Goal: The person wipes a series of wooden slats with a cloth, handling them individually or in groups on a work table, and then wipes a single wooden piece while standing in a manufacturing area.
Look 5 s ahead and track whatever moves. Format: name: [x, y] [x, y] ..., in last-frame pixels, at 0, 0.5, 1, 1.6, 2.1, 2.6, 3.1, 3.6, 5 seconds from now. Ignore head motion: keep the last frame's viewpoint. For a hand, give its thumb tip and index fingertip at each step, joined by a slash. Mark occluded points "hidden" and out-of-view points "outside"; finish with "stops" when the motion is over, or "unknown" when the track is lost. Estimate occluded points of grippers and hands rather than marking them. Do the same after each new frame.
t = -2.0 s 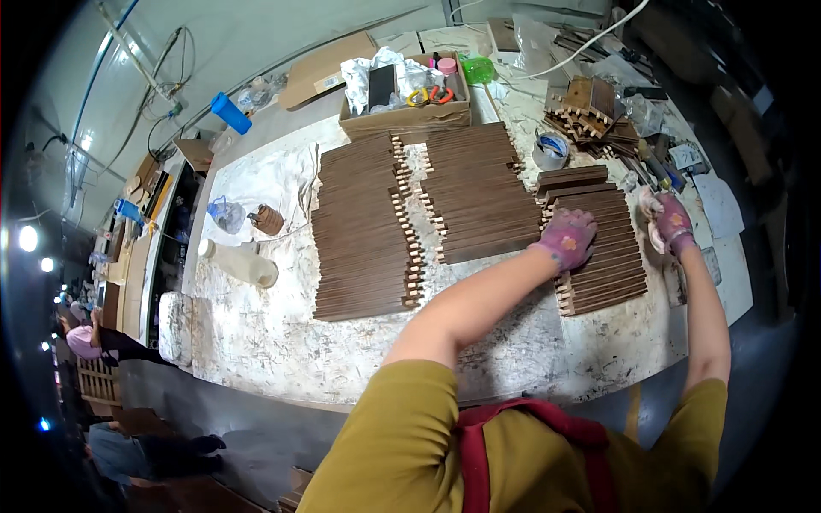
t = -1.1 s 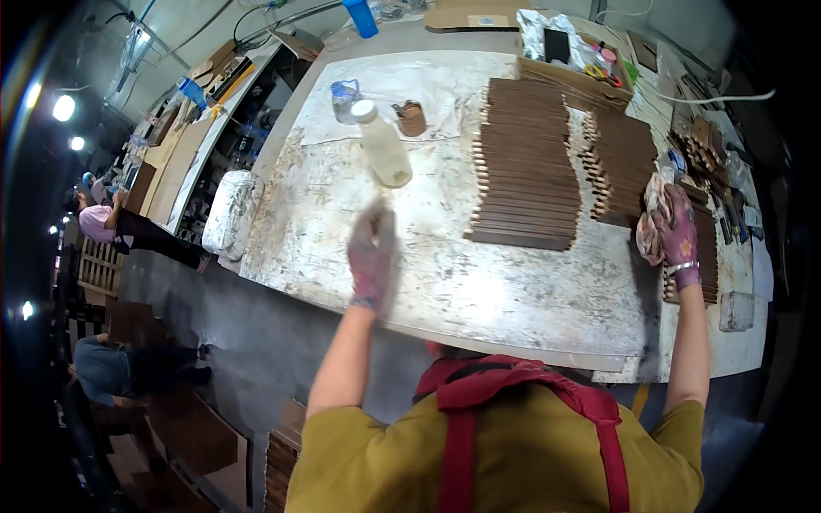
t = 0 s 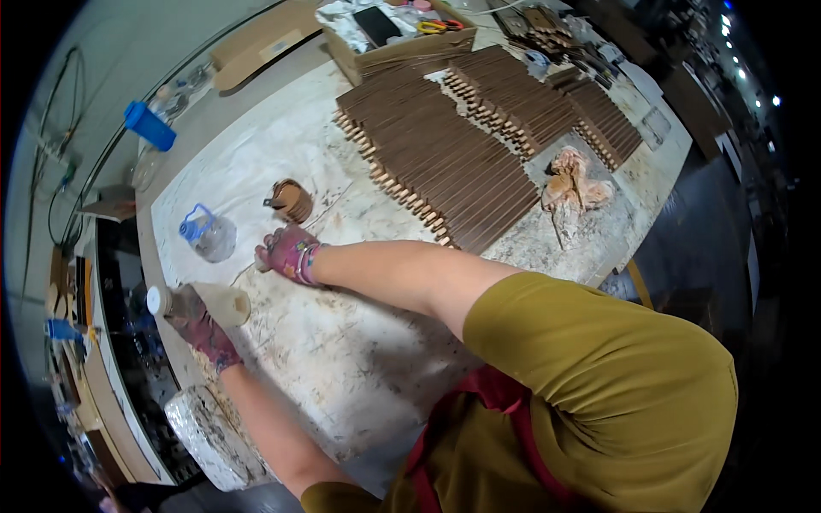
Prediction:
stained white cloth: [572, 189] [572, 189] [579, 174] [430, 328] [347, 347] stops
small sanding block: [263, 260] [516, 162] [606, 192] [595, 191] [566, 213] [551, 216] [559, 224] [549, 247] [493, 324]
dark wooden slat with dowels: [508, 226] [508, 226] [508, 226] [508, 226] [508, 226] [491, 246] [499, 251] [513, 280] [507, 271]
left hand: [195, 293]/[170, 290] [191, 312]/[164, 305] [581, 239]/[580, 195] [375, 360]/[349, 343] [361, 299]/[320, 277] [448, 277]/[438, 270] [493, 288]/[466, 262] [512, 303]/[505, 263] [479, 287]/[490, 260]
right hand: [268, 259]/[267, 252] [519, 193]/[508, 166] [616, 194]/[599, 184] [608, 188]/[588, 193] [580, 213]/[553, 208] [562, 214]/[538, 207] [569, 220]/[553, 221] [556, 249]/[542, 235] [505, 324]/[487, 323]

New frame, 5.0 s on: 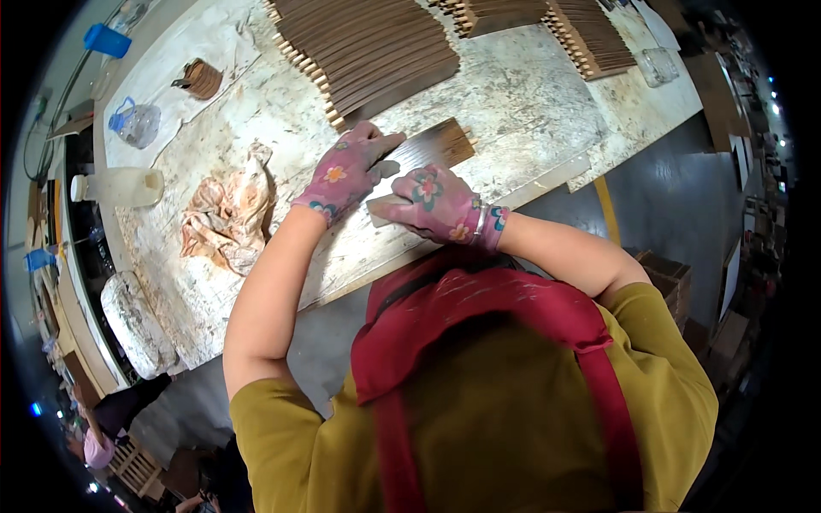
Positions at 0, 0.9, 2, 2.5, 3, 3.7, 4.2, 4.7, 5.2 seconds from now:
small sanding block: [387, 209] [376, 190] [484, 145] [487, 164] [528, 138] [510, 117] [496, 102] [503, 134] [499, 166]
dark wooden slat with dowels: [421, 153] hidden [421, 164] [428, 159] [430, 159] [419, 163] [431, 155] [446, 177] [441, 178]
left hand: [382, 166]/[401, 137] [470, 185]/[462, 156] [404, 169]/[403, 135] [402, 168]/[407, 139] [409, 170]/[403, 136] [411, 193]/[378, 150] [395, 195]/[396, 153] [438, 214]/[434, 165] [434, 210]/[433, 163]
right hand: [404, 213]/[380, 207] [401, 193]/[373, 181] [490, 161]/[488, 123] [498, 177]/[492, 151] [530, 153]/[535, 127] [510, 83]/[501, 79] [509, 100]/[491, 97] [513, 138]/[500, 123] [503, 176]/[502, 149]

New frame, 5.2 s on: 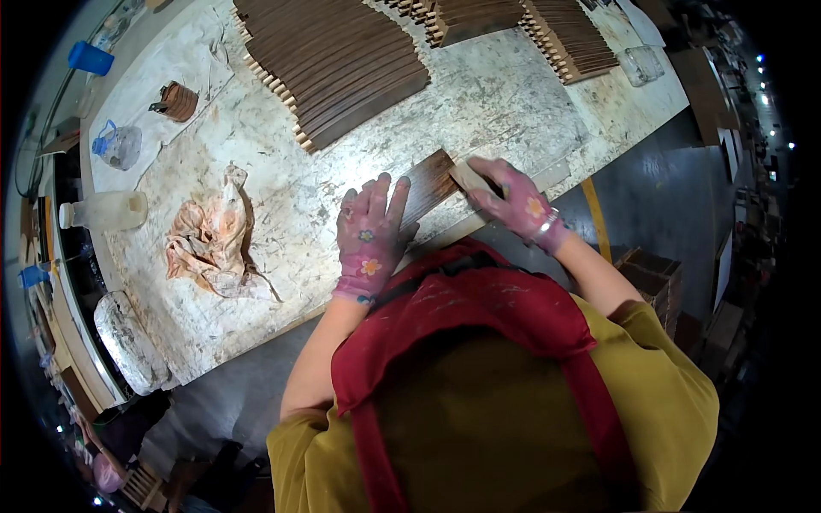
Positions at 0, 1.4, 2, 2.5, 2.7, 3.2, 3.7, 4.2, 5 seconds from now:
small sanding block: [471, 181] [485, 121] [407, 147] [421, 121] [461, 106] [462, 131] [441, 128] [438, 144] [329, 174]
dark wooden slat with dowels: [413, 195] [405, 190] [403, 194] [403, 190] [399, 193] [361, 212] [286, 226] [306, 237] [278, 258]
left hand: [407, 226]/[404, 181] [442, 232]/[436, 189] [407, 235]/[382, 185] [389, 238]/[363, 190] [365, 242]/[329, 202] [334, 254]/[329, 223] [279, 264]/[272, 246] [293, 275]/[305, 255] [278, 307]/[297, 276]
right hand: [475, 191]/[474, 163] [489, 134]/[475, 111] [420, 143]/[416, 123] [422, 127]/[418, 109] [464, 108]/[458, 95] [474, 131]/[460, 119] [454, 129]/[439, 116] [448, 145]/[437, 129] [328, 189]/[305, 152]

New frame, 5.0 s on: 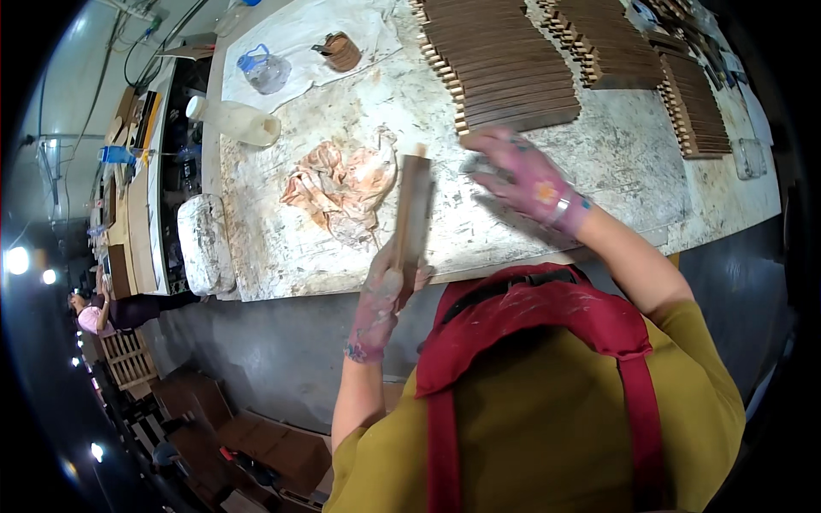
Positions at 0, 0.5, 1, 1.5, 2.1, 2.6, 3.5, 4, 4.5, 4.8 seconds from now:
stained white cloth: [341, 183] [341, 189] [364, 179] [375, 173] [395, 199] [404, 183] [402, 207] [407, 187] [408, 208] [419, 205]
dark wooden slat with dowels: [410, 222] [351, 275] [378, 257] [386, 265] [392, 260] [391, 263] [402, 258] [395, 266] [384, 271] [384, 272]
left hand: [400, 263]/[417, 245] [363, 306]/[371, 290] [388, 300]/[377, 274] [399, 311]/[385, 277] [401, 308]/[387, 274] [398, 308]/[382, 267] [405, 302]/[397, 272] [390, 302]/[402, 279] [366, 302]/[400, 286] [372, 309]/[401, 287]
right hand: [475, 180]/[464, 141] [368, 189]/[368, 176] [356, 190]/[356, 178] [399, 178]/[387, 177] [362, 192]/[351, 186] [384, 175]/[368, 171] [369, 204]/[360, 202] [367, 176]/[361, 167] [344, 218]/[348, 198] [350, 219]/[353, 211]

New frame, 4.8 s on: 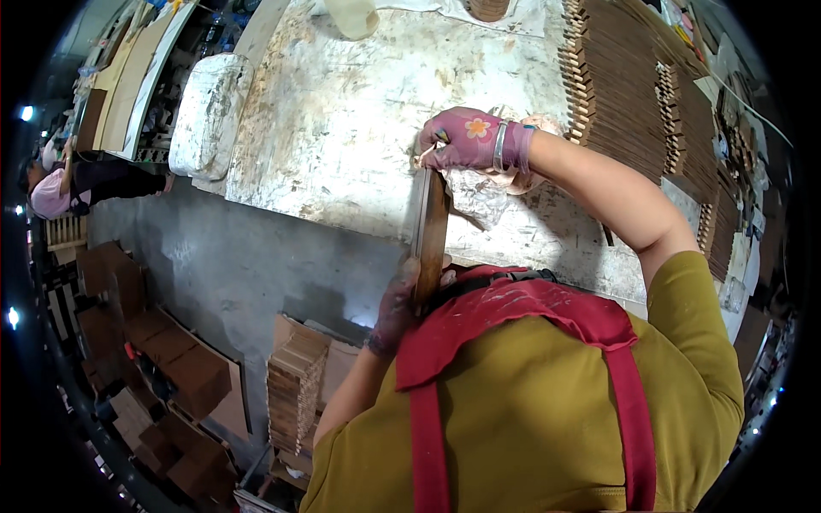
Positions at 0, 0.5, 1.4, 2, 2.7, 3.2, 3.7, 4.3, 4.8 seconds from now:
stained white cloth: [485, 185] [490, 180] [449, 80] [449, 80] [449, 80] [449, 80] [449, 80] [427, 63] [416, 154]
small sanding block: hidden hidden [620, 226] [610, 222] [605, 201] [598, 207] [582, 217] [574, 218] [574, 218]
dark wooden slat with dowels: [428, 235] [434, 231] [466, 213] [518, 227] [539, 228] [493, 182] [423, 176] [393, 172] hidden
left hand: [407, 271]/[439, 258] [409, 286]/[422, 244] [395, 231]/[460, 238] [477, 200]/[512, 235] [492, 212]/[515, 227] [458, 219]/[449, 177] [396, 219]/[390, 183] [386, 219]/[378, 189] [406, 228]/[425, 220]
right hand: [426, 164]/[426, 156] [433, 167]/[432, 160] [611, 179]/[610, 156] [610, 237]/[624, 215] [601, 213]/[610, 189] [603, 224]/[600, 204] [586, 237]/[596, 212] [464, 106]/[461, 73] [424, 205]/[406, 194]

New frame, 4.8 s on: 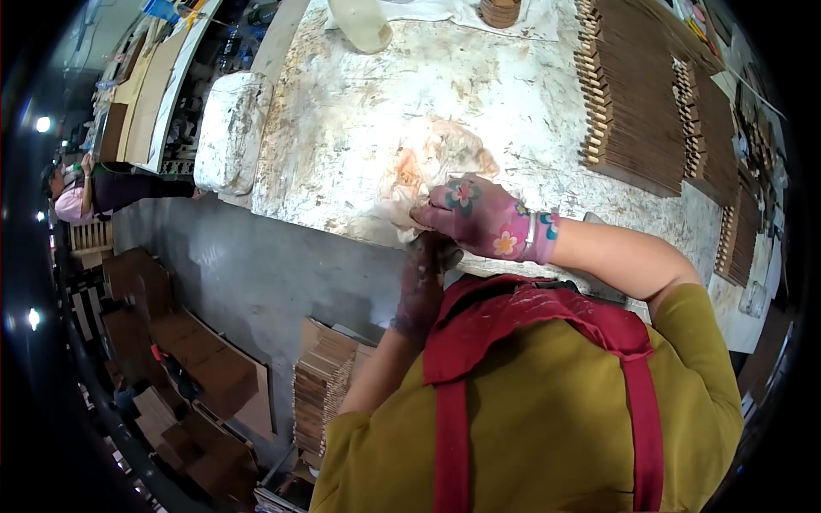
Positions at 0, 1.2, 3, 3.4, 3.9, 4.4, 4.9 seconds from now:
stained white cloth: [434, 169] [464, 86] stops
small sanding block: [594, 219] [594, 219] [659, 256] [657, 235] [644, 227] [643, 270] [566, 245]
dark wooden slat with dowels: hidden [409, 182] [453, 192] stops
dark wooden slat with dowels: [639, 182] [639, 182] [619, 209] [622, 231] [619, 231] [622, 230] [617, 225]
left hand: [426, 242]/[445, 234] [416, 222]/[396, 183] [573, 187]/[572, 175] [589, 243]/[611, 210] [589, 245]/[611, 215] [596, 244]/[613, 211] [595, 222]/[612, 204]
right hand: [443, 220]/[425, 209] [613, 230]/[625, 195] [666, 270]/[656, 251] [668, 245]/[657, 225] [648, 242]/[647, 223] [648, 283]/[648, 261] [577, 260]/[571, 246]

